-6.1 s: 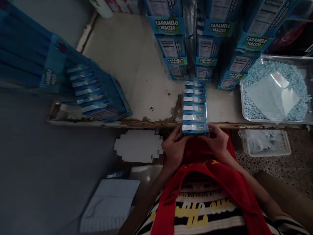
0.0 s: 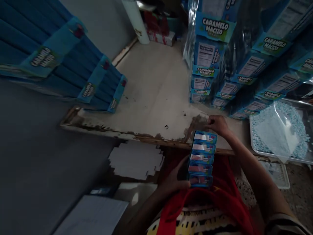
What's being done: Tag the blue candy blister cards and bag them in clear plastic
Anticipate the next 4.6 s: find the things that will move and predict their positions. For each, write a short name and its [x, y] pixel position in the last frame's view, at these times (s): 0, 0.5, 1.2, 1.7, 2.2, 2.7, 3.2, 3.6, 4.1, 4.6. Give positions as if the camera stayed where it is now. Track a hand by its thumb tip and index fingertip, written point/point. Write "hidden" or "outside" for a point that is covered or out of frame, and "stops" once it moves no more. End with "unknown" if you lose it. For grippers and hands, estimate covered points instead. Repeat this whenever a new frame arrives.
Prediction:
clear plastic bag: [201, 117] [200, 121] [202, 122] [202, 105] [207, 112] [212, 110] [207, 108] [199, 105] [198, 109] [201, 118]
left hand: [188, 183]/[193, 158] [196, 128]/[199, 126] [193, 129]/[192, 131] [188, 133]/[192, 135] [187, 137]/[192, 136] [190, 141]/[193, 140] [189, 135]/[186, 134] [187, 141]/[186, 138] [189, 141]/[184, 139] [189, 146]/[187, 147]
right hand: [205, 126]/[208, 126] [203, 129]/[205, 130] [213, 135]/[212, 137] [217, 137]/[216, 140] [217, 141]/[217, 144] [217, 146]/[216, 147] [219, 143]/[217, 144] [216, 143]/[215, 143] [215, 142]/[213, 144] [216, 149]/[214, 153]

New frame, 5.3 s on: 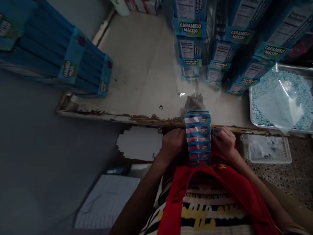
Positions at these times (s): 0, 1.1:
blue candy display box: [199, 137] [199, 128]
clear plastic bag: [195, 104] [200, 124]
left hand: [186, 136]/[183, 138] [196, 154]/[189, 138]
right hand: [212, 132]/[213, 140] [207, 158]/[213, 138]

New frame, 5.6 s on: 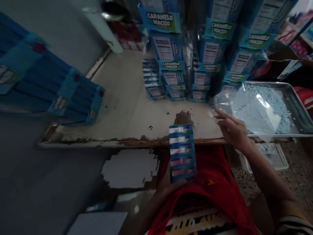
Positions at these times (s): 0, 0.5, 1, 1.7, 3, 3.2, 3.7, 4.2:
clear plastic bag: [222, 104] [169, 116] [170, 103] [182, 117] [178, 118] stops
left hand: [184, 177]/[182, 157] [160, 127]/[159, 120] [157, 120]/[158, 125] [183, 122]/[174, 120] [165, 132]/[167, 134] [164, 136]/[167, 138] [161, 134]/[165, 135] [159, 142]/[161, 138]
right hand: [221, 123]/[216, 125] [181, 117]/[171, 118] [187, 119]/[174, 106] [185, 118]/[184, 119] [191, 127]/[190, 130] [190, 125]/[188, 128] [191, 130]/[188, 133] [189, 133]/[185, 133]

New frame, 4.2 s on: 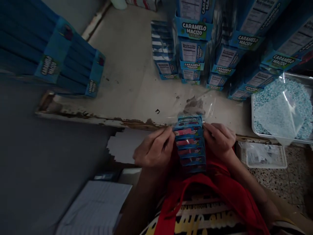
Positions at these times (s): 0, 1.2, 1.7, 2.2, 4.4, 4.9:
blue candy display box: [190, 144] [189, 142] [187, 141] [188, 140] [188, 143] [181, 142]
clear plastic bag: [193, 106] [197, 102] [192, 101] [193, 103] [187, 107] [183, 108]
left hand: [171, 131]/[175, 127] [184, 125]/[181, 122] [177, 131]/[173, 131] [175, 132]/[173, 133] [177, 128]/[173, 134] [174, 132]/[168, 135]
right hand: [205, 126]/[201, 125] [204, 127]/[201, 127] [204, 125]/[202, 126] [204, 125]/[201, 127] [207, 67]/[194, 66] [210, 131]/[210, 127]

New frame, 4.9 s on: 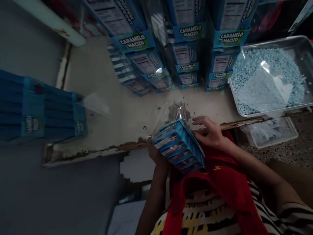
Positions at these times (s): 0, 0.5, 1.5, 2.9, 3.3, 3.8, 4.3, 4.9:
clear plastic bag: [169, 114] [159, 111] [165, 103] [168, 114] [168, 113] [168, 118] [164, 110] [163, 113]
left hand: [168, 139]/[163, 145] [171, 142]/[168, 143] [161, 140]/[157, 138] [162, 148]/[158, 149] [164, 145]/[162, 146] [165, 147]/[155, 144] [170, 145]/[167, 139] [160, 146]/[162, 140]
right hand: [194, 129]/[192, 125] [187, 127]/[182, 120] [179, 125]/[176, 125] [184, 136]/[177, 135] [186, 131]/[181, 134] [186, 131]/[181, 131] [189, 132]/[184, 135] [189, 132]/[189, 136]

